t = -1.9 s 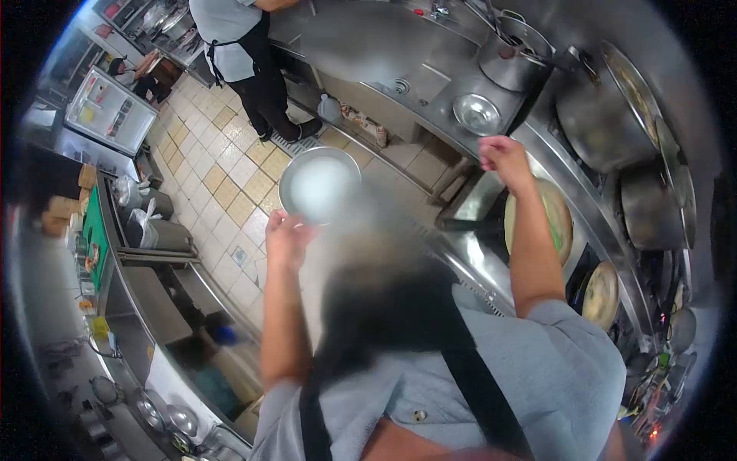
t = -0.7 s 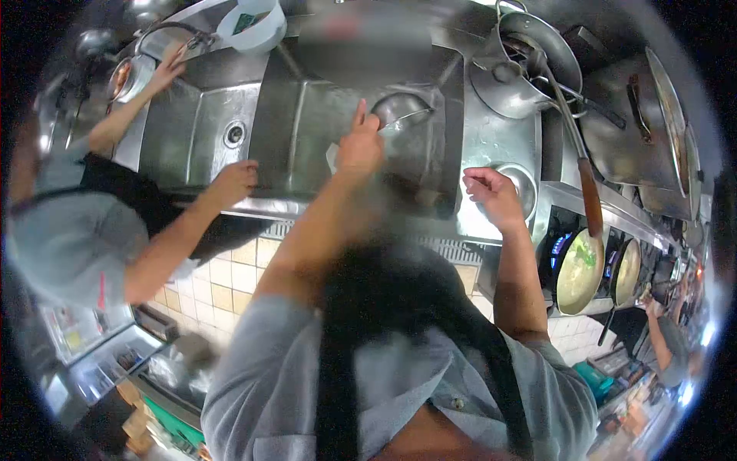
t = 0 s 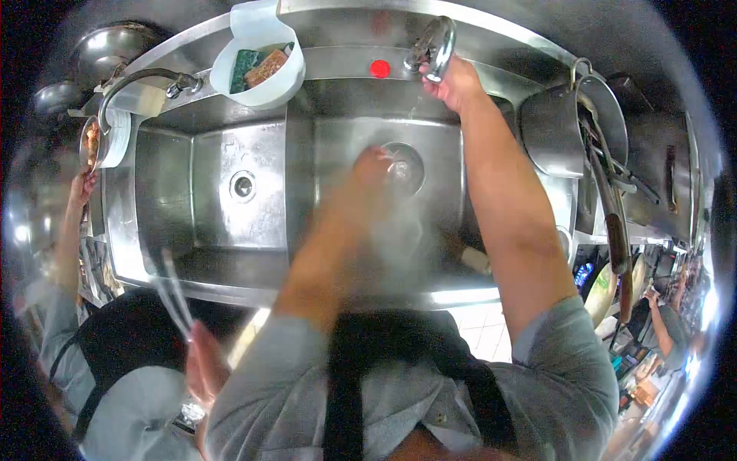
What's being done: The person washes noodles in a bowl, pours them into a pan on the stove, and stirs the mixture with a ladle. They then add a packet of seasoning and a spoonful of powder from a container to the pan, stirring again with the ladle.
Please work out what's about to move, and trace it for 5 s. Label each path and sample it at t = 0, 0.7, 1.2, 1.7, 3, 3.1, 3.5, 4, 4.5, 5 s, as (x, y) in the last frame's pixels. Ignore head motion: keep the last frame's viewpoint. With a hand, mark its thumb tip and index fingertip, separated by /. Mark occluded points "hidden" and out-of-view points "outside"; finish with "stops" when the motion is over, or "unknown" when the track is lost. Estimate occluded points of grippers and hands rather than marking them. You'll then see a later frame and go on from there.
steel mixing bowl: (398, 169) (398, 169) (398, 169) hidden (397, 175) (397, 177) (390, 165) (417, 171) (468, 129) (515, 240)
chrome faucet: (433, 48) (435, 57) (435, 57) (435, 57) (435, 57) (435, 57) (435, 57) (435, 57) (435, 57) (393, 26)
left hand: (384, 159)/(382, 151) (390, 119)/(399, 128) (429, 127)/(430, 127) (391, 124)/(400, 129) (370, 176)/(367, 173) (372, 180)/(370, 177) (371, 176)/(365, 170) (387, 179)/(385, 173) (416, 115)/(415, 110) (412, 48)/(415, 43)
right hand: (438, 43)/(431, 54) (367, 77)/(373, 87) (385, 64)/(383, 58) (388, 123)/(380, 135) (446, 186)/(446, 187) (452, 202)/(450, 203) (395, 166)/(394, 158) (437, 189)/(433, 185) (491, 177)/(528, 142) (538, 278)/(563, 251)

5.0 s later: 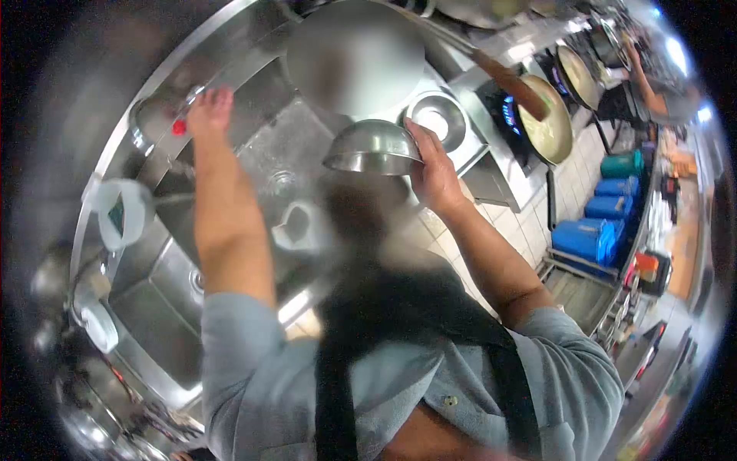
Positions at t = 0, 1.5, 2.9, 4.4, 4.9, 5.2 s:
steel mixing bowl: (373, 149) (520, 359) (541, 401) hidden hidden hidden
small steel bowl: (436, 122) (572, 210) hidden hidden hidden hidden
left hand: (200, 94)/(204, 86) (551, 201)/(544, 185) (558, 385)/(559, 382) (491, 254)/(483, 247) (490, 256)/(479, 252) (514, 253)/(506, 248)
right hand: (421, 161)/(411, 117) (518, 380)/(528, 377) (549, 410)/(547, 409) (563, 338)/(565, 330) (552, 293)/(551, 291) (587, 238)/(586, 236)

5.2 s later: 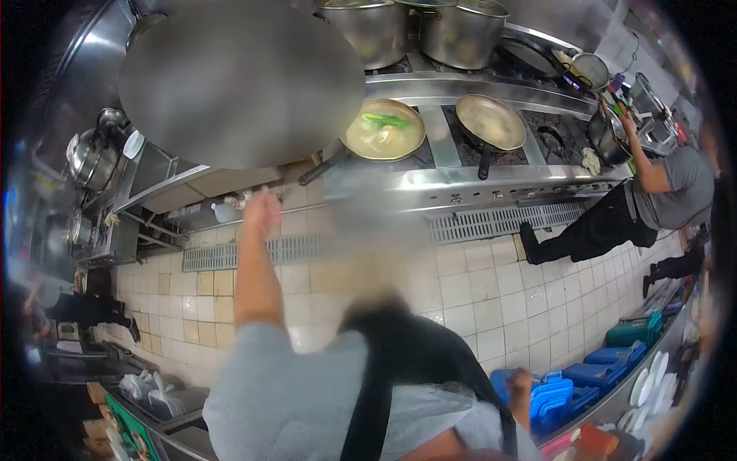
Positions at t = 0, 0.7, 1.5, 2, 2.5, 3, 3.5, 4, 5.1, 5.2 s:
long ladle with wooden handle: hidden (280, 55) (422, 62) (551, 123) (542, 152) (552, 139) (534, 147) (544, 141) (507, 158) (507, 158)
left hand: (266, 188)/(272, 191) (265, 58)/(269, 62) (448, 139)/(429, 114) (522, 198)/(518, 180) (496, 203)/(490, 208) (505, 200)/(501, 196) (496, 211)/(491, 204) (418, 248)/(413, 245) (468, 237)/(462, 247) (464, 261)/(457, 272)
right hand: (507, 372)/(508, 369) (475, 366)/(470, 366) (536, 180)/(534, 161) (547, 152)/(546, 139) (554, 167)/(548, 160) (571, 154)/(559, 146) (549, 163)/(540, 153) (559, 159)/(549, 150) (579, 157)/(587, 154) (580, 162)/(585, 156)

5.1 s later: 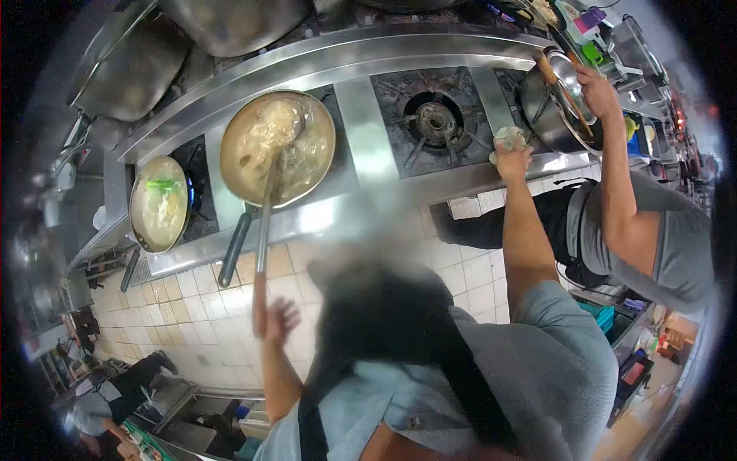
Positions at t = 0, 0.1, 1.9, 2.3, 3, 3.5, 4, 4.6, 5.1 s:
long ladle with wooden handle: (266, 219) (266, 219) (266, 219) (266, 219) (266, 219) (266, 219) (311, 233) (304, 219) (272, 238)
pale wiping cloth: (508, 142) (508, 139) (277, 226) (180, 261) (419, 176) (476, 158) stops
left hand: (276, 297)/(283, 297) (283, 315)/(288, 316) (298, 410)/(302, 407) (338, 408)/(337, 404) (315, 387)/(317, 383) (299, 365)/(301, 362) (287, 377)/(286, 372) (190, 324)/(185, 317) (137, 274)/(125, 266)
right hand: (493, 140)/(512, 133) (498, 144)/(510, 132) (260, 236)/(254, 219) (177, 270)/(168, 262) (424, 181)/(410, 166) (305, 238)/(302, 228) (299, 256)/(300, 255) (310, 258)/(311, 254) (273, 296)/(277, 275)

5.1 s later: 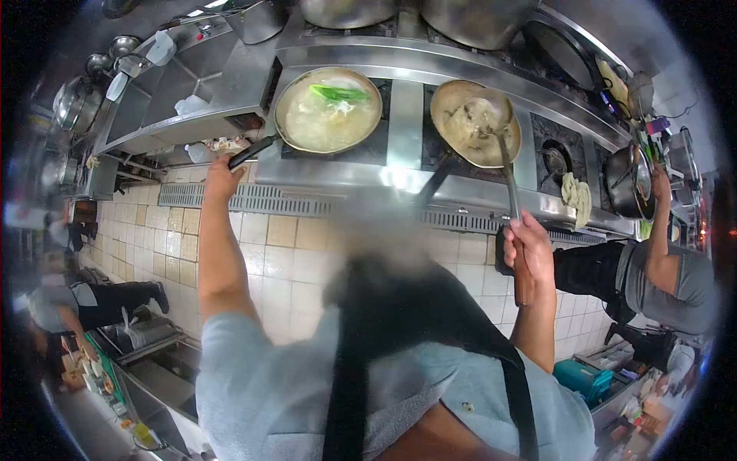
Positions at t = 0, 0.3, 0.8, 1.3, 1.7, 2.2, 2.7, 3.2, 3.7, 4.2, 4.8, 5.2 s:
long ladle with wooden handle: (509, 179) (509, 171) (486, 176) (502, 178) (512, 178) (491, 181) hidden hidden hidden hidden hidden hidden
left hand: (243, 166)/(229, 151) (253, 175)/(241, 166) (280, 190)/(272, 195) (289, 193)/(286, 201) (253, 195)/(278, 198) (289, 248)/(294, 254) (292, 240)/(289, 247) (359, 289)/(357, 284) (382, 329)/(389, 321) (379, 346)/(380, 337) (380, 361)/(380, 351) (360, 334)/(370, 331)
right hand: (515, 218)/(509, 206) (502, 217)/(502, 202) (488, 200)/(486, 196) (505, 208)/(501, 199) (505, 218)/(511, 200) (517, 212)/(502, 206) (472, 389)/(473, 380) unknown

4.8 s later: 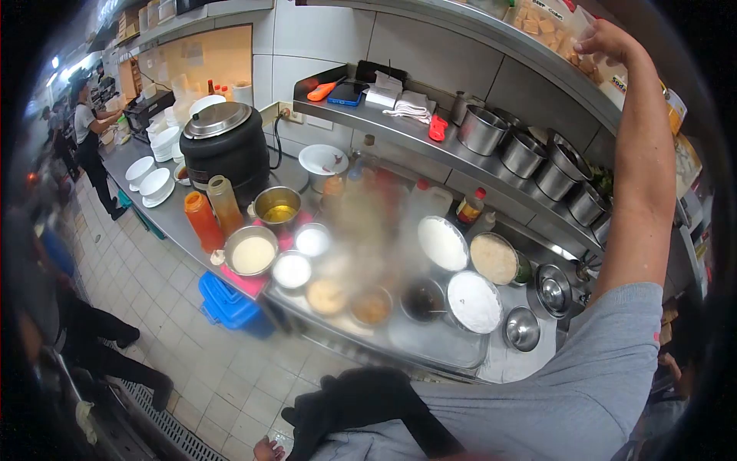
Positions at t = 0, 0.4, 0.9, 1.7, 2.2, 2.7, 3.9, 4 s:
left hand: (266, 438)/(268, 438) (287, 450)/(278, 446) (285, 451)/(292, 453) outside outside outside unknown
right hand: (576, 43)/(581, 40) (558, 29)/(567, 32) (476, 50)/(481, 46) outside outside outside unknown

